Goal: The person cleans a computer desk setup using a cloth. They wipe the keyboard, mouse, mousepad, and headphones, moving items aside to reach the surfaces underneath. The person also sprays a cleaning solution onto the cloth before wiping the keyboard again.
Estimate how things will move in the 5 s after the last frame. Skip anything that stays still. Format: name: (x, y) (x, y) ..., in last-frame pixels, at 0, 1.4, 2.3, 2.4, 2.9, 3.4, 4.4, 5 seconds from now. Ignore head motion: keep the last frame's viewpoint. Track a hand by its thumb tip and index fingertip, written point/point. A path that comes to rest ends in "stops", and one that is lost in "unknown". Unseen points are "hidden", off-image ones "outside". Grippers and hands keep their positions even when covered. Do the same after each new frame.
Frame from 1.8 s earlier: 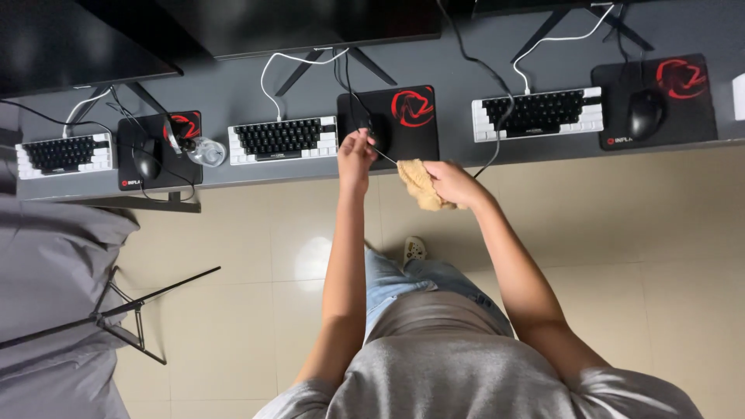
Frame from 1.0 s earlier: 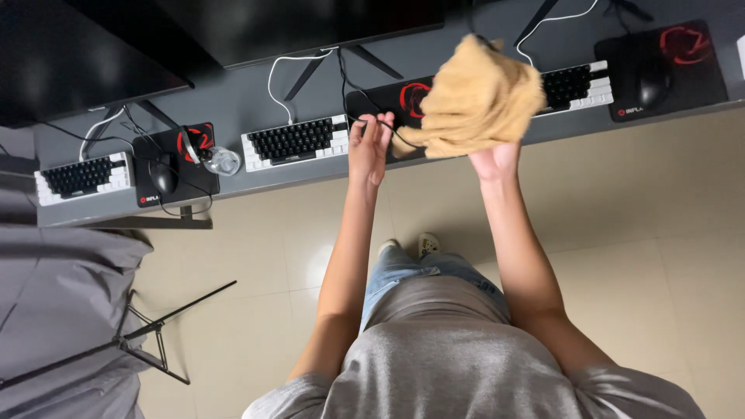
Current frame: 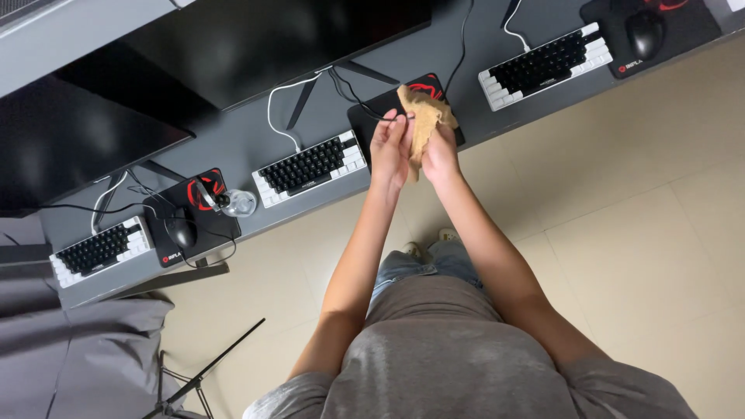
tan cleaning cloth: (424, 122) (445, 125) (452, 134) (445, 134) (431, 122) (436, 116) (419, 7) outside
left hand: (399, 119)/(396, 110) (423, 154)/(420, 149) (427, 141)/(427, 142) (433, 149)/(431, 150) (415, 139)/(411, 128) (421, 137)/(423, 137) (413, 9)/(422, 23) (424, 30)/(426, 56)
right hand: (428, 118)/(421, 108) (463, 105)/(451, 100) (467, 116)/(452, 106) (446, 117)/(441, 105) (436, 128)/(426, 115) (439, 118)/(431, 101) outside outside

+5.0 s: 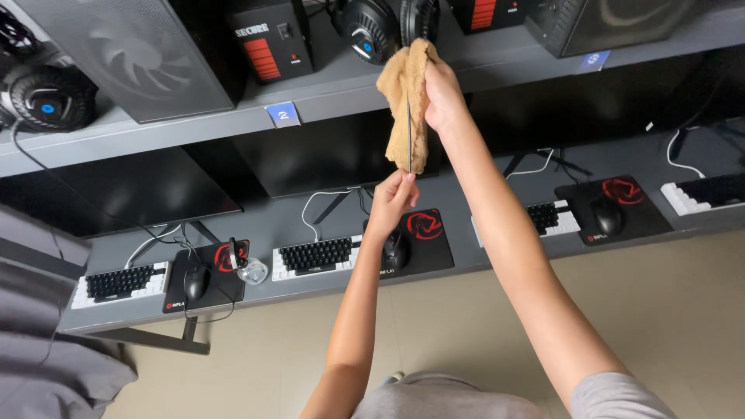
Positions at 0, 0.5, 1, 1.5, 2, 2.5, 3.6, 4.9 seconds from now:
tan cleaning cloth: (406, 102) (416, 134) (419, 226) (395, 189) (391, 238) (407, 226) (444, 228) (396, 246)
black headset with microphone: (390, 23) (386, 60) (360, 180) (352, 198) (358, 205) (398, 268) (390, 212) (396, 200)
left hand: (412, 174)/(411, 192) (337, 146)/(344, 140) (360, 178)/(366, 142) (370, 201)/(382, 186) (354, 217)/(381, 214) (411, 271)/(405, 256) (350, 235)/(373, 228) (357, 232)/(351, 219)
right hand: (421, 52)/(408, 51) (434, 109)/(422, 101) (426, 200)/(416, 191) (369, 207)/(373, 176) (377, 254)/(373, 227) (395, 201)/(391, 207) (447, 212)/(423, 207) (374, 226)/(370, 227)

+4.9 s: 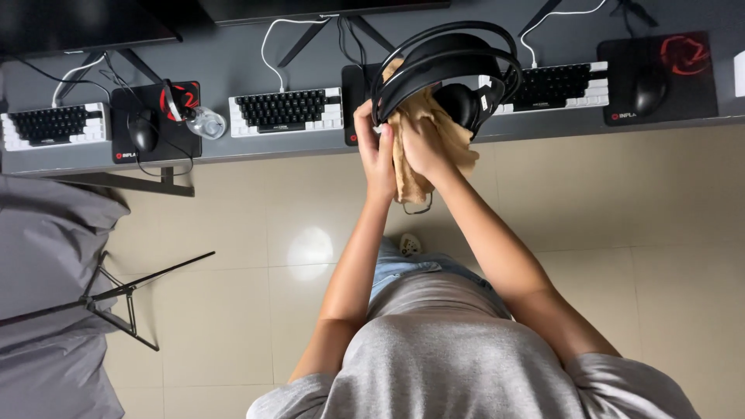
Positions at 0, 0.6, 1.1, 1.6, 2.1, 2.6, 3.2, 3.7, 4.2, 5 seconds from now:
tan cleaning cloth: (428, 142) (453, 160) (476, 140) (477, 176) (525, 107) (432, 143) (443, 140) (435, 156) (460, 124) (485, 91)
black headset with microphone: (447, 84) (489, 108) (466, 76) (456, 103) (425, 88) (443, 86) (488, 108) (459, 97) (483, 81) (448, 138)
left hand: (391, 124)/(384, 105) (429, 121)/(421, 102) (409, 84)/(417, 84) (413, 116)/(447, 119) (385, 106)/(405, 92) (394, 115)/(420, 106) (423, 115)/(423, 92) (389, 105)/(410, 93) (408, 106)/(440, 87) (447, 133)/(431, 122)
right hand: (405, 115)/(399, 115) (429, 121)/(423, 114) (426, 146)/(447, 125) (523, 118)/(488, 113) (563, 119)/(550, 99) (434, 186)/(428, 180) (430, 126)/(442, 100) (434, 181)/(433, 176) (434, 150)/(453, 114) (464, 138)/(462, 124)

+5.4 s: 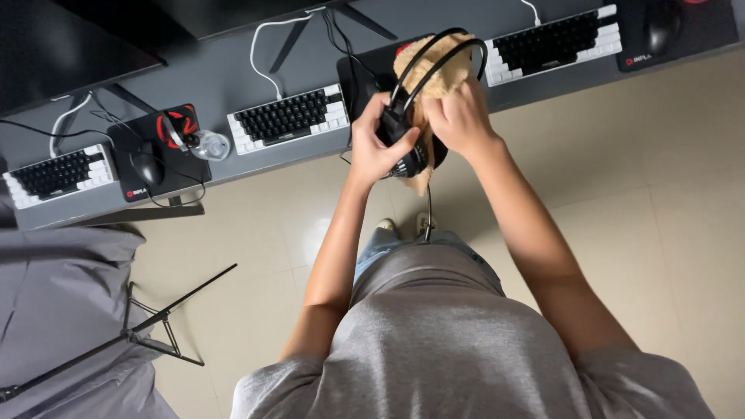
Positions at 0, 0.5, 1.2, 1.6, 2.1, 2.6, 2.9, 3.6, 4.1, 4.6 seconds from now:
tan cleaning cloth: (433, 72) (426, 85) (435, 107) (431, 143) (461, 133) (427, 166) (427, 170) (427, 91) outside outside
black headset with microphone: (419, 111) (412, 115) (424, 128) (406, 133) (388, 118) (380, 122) (374, 112) outside outside outside
left hand: (417, 131)/(404, 108) (411, 137)/(398, 121) (434, 148)/(417, 128) (413, 140)/(393, 131) (370, 127)/(353, 122) (337, 126)/(331, 93) (323, 112)/(299, 80) (362, 84)/(274, 12) outside outside
right hand: (425, 96)/(422, 84) (419, 104)/(417, 80) (433, 138)/(430, 118) (446, 116)/(431, 111) (521, 96)/(467, 89) (439, 136)/(413, 130) (416, 147)/(403, 124) (411, 84)/(406, 50) outside outside

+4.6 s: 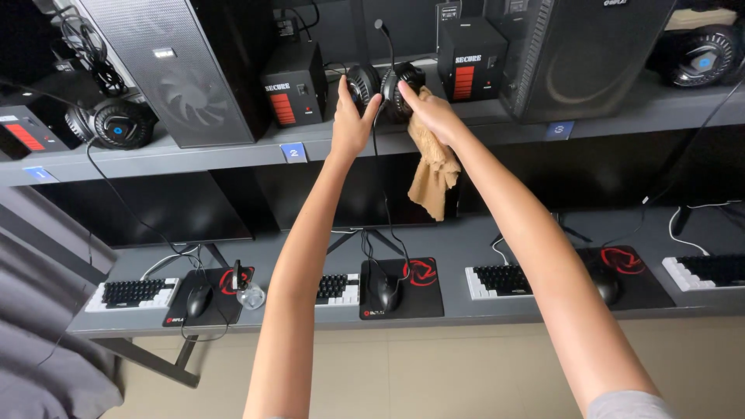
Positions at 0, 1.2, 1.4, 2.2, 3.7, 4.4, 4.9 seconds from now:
tan cleaning cloth: (432, 163) (378, 343) (352, 358) (276, 357) (485, 353) (464, 343) (492, 344)
clear spray bottle with black trigger: (247, 292) (247, 292) (247, 292) (288, 293) outside outside outside
left hand: (379, 98)/(341, 74) (372, 343)/(367, 332) (342, 364)/(329, 360) (268, 347)/(268, 355) (504, 335)/(509, 336) (490, 323)/(502, 333) (495, 322)/(518, 324)
right hand: (401, 82)/(409, 92) (370, 339)/(377, 340) (350, 352)/(355, 355) (292, 305)/(303, 271) (499, 410)/(497, 389) (475, 418)/(474, 406) (457, 416)/(458, 409)

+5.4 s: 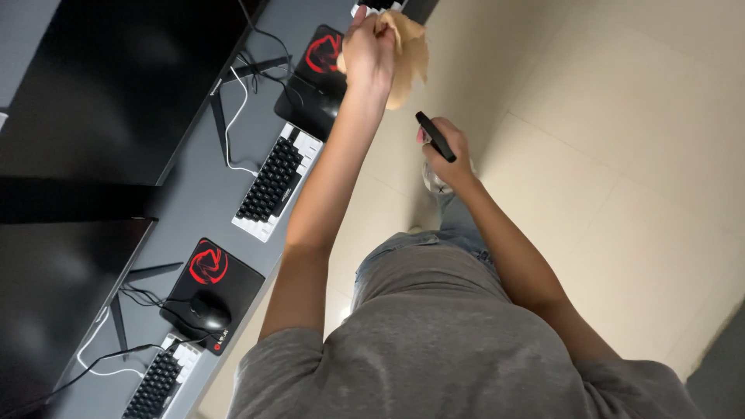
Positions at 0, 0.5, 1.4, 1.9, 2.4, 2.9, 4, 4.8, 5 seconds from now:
tan cleaning cloth: (400, 56) (344, 58) (310, 66) (327, 88) (345, 80) (381, 42) (346, 69) (313, 118) (308, 120)
clear spray bottle with black trigger: (436, 161) (417, 135) (320, 44) outside stops
left hand: (374, 16)/outside (289, 20)/outside (281, 51)/(275, 27) (304, 64)/(297, 45) (374, 71)/(385, 43) (437, 45)/(441, 3) (293, 142)/(280, 141) (300, 149)/(288, 147) (315, 147)/(304, 149)
right hand: (431, 147)/(421, 134) (403, 123)/(397, 113) (310, 60)/(302, 6) (335, 93)/(324, 49) (364, 89)/(352, 75) (411, 56)/(387, 42) (329, 108)/(322, 86) (295, 144)/(277, 115) (329, 144)/(312, 126)

